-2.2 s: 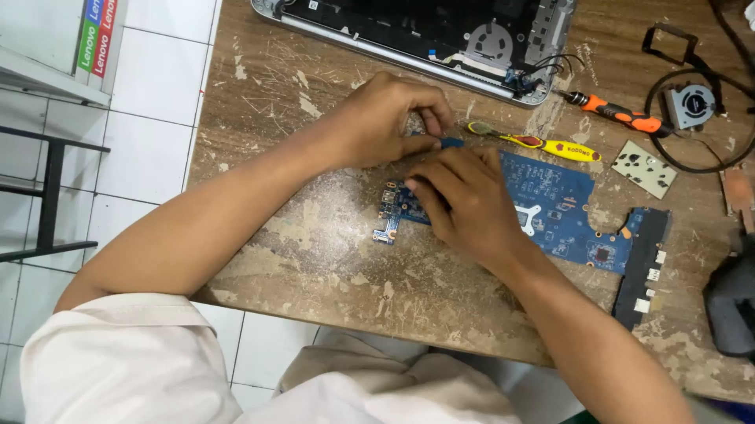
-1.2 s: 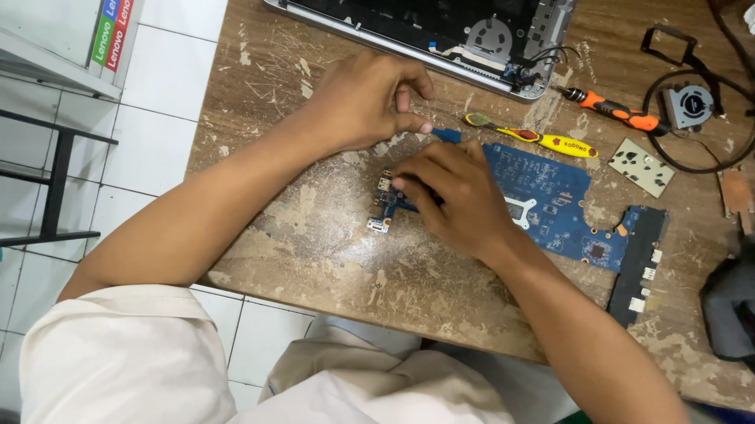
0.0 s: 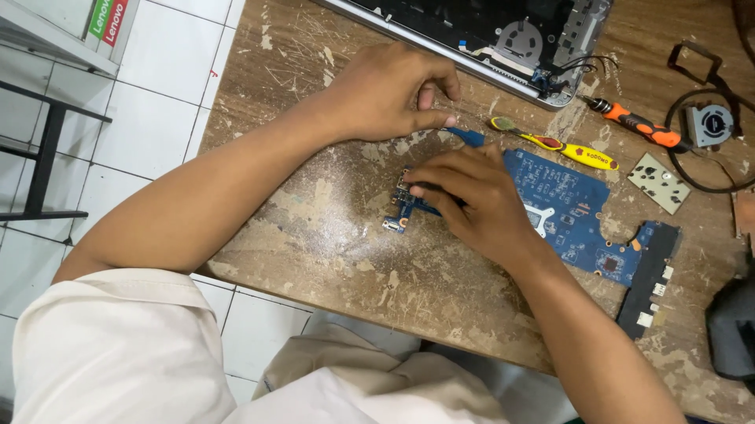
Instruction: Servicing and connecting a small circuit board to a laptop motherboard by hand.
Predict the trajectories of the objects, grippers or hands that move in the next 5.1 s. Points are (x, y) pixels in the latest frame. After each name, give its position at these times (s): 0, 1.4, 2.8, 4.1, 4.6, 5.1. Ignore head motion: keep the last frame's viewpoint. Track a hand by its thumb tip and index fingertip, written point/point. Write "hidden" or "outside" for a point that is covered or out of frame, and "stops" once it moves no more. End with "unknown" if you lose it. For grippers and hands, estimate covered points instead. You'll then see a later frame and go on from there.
small black tool: (453, 199) (451, 205) (416, 208) (423, 200) (411, 217) (399, 233)
left hand: (452, 126)/(453, 101) (445, 142)/(451, 104) stops
right hand: (414, 191)/(405, 179) (411, 198)/(408, 186) (402, 208)/(394, 197) (410, 204)/(397, 188) (394, 232)/(391, 225) (390, 239)/(380, 226)

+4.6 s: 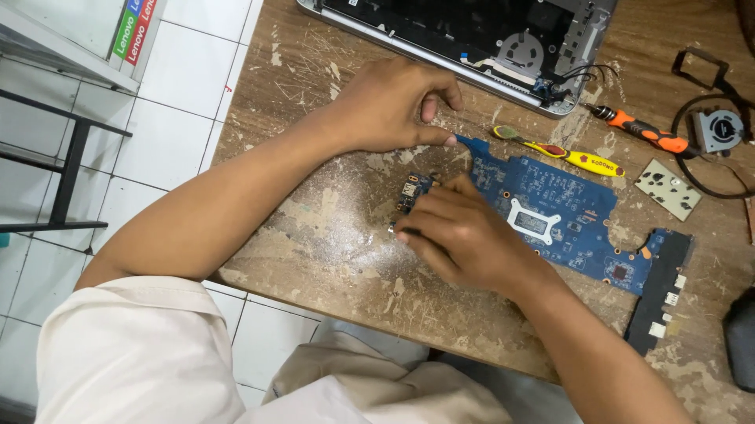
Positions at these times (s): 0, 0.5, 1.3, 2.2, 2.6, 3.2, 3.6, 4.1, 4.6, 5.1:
small black tool: (416, 224) (404, 240) hidden (470, 215) (430, 267) (415, 269) (413, 269) hidden hidden hidden
left hand: (449, 148)/(454, 114) (451, 148)/(455, 112) (448, 145)/(454, 114) (388, 226)/(399, 219) (386, 231)/(395, 222) (382, 234)/(393, 218) (385, 234)/(396, 214) (394, 201)/(404, 211) (429, 168)/(423, 198) (430, 166)/(424, 197)
right hand: (399, 239)/(396, 233) (395, 246)/(385, 233) (406, 222)/(406, 219) (445, 207)/(436, 206) (402, 252)/(400, 251) (401, 254)/(391, 252) (400, 256)/(389, 255) (407, 231)/(401, 229) (403, 234)/(403, 233) (398, 237)/(392, 235)

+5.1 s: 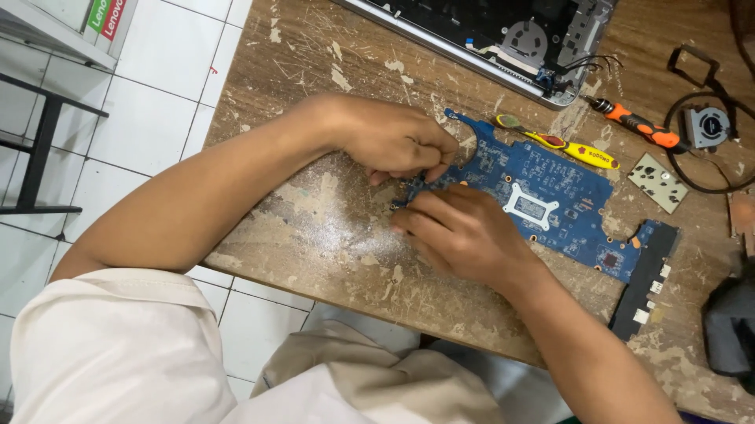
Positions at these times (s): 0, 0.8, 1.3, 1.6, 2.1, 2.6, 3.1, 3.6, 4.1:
left hand: (434, 152)/(426, 184) (434, 164)/(430, 186) (426, 169)/(424, 185) (425, 170)/(424, 185) (426, 169)/(425, 184) (427, 168)/(429, 182) (427, 168)/(427, 182) (425, 167)/(434, 175) (426, 153)/(434, 168)
right hand: (400, 223)/(394, 221) (424, 202)/(420, 196) (411, 208)/(407, 208) (412, 210)/(408, 208) (400, 214)/(397, 207) (389, 226)/(379, 217) (399, 223)/(390, 218) (412, 199)/(412, 198) (424, 185)/(429, 185)

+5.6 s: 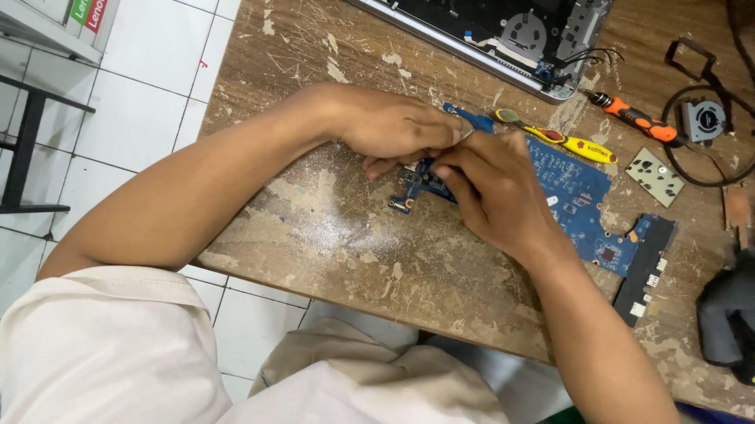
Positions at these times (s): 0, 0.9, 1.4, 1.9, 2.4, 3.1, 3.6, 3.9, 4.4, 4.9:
left hand: (447, 132)/(442, 157) (449, 132)/(431, 164) (443, 134)/(426, 166) (442, 136)/(425, 169) (442, 137)/(424, 167) (441, 134)/(428, 165) (442, 132)/(430, 161) (439, 135)/(429, 164) (441, 132)/(432, 159) (444, 129)/(437, 153)
right hand: (439, 168)/(437, 171) (436, 175)/(439, 182) (443, 169)/(446, 172) (435, 184)/(435, 188) (443, 168)/(441, 170) (432, 172)/(420, 170) (432, 171)/(424, 166) (423, 187)/(416, 188) (415, 188)/(407, 187) (413, 189)/(406, 185)

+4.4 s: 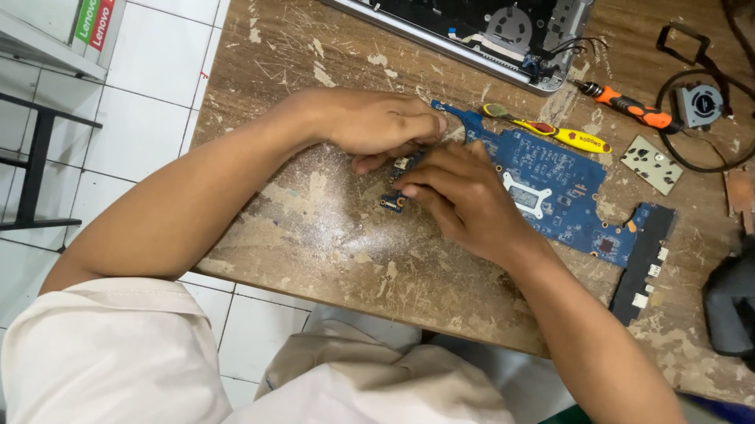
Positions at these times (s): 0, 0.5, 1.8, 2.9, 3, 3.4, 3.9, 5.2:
left hand: (428, 129)/(422, 157) (431, 126)/(428, 150) (381, 168)/(392, 150) (390, 176)/(398, 150) (389, 173)/(399, 148) (399, 174)/(398, 146) (430, 190)/(415, 144) (431, 198)/(416, 149)
right hand: (404, 186)/(396, 186) (402, 187)/(395, 183) (406, 149)/(414, 158) (461, 151)/(465, 146) (445, 165)/(445, 160) (472, 144)/(473, 147) (484, 146)/(482, 151) (492, 183)/(500, 197)

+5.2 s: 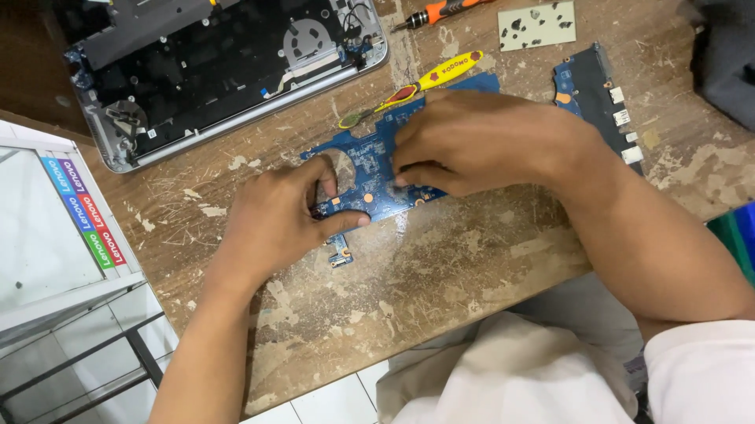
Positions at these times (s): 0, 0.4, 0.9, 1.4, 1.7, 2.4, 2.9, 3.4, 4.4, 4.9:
small black tool: hidden (428, 178) (427, 172) (423, 169) (425, 195) hidden hidden (429, 188) hidden hidden
right hand: (399, 183)/(420, 182) (403, 203)/(419, 204) (397, 199)/(403, 203) (390, 195)/(401, 198) (396, 223)/(422, 221) (400, 198)/(424, 195) (384, 212)/(389, 218) (398, 210)/(405, 211) (375, 189)/(376, 184) (371, 167)/(372, 168)

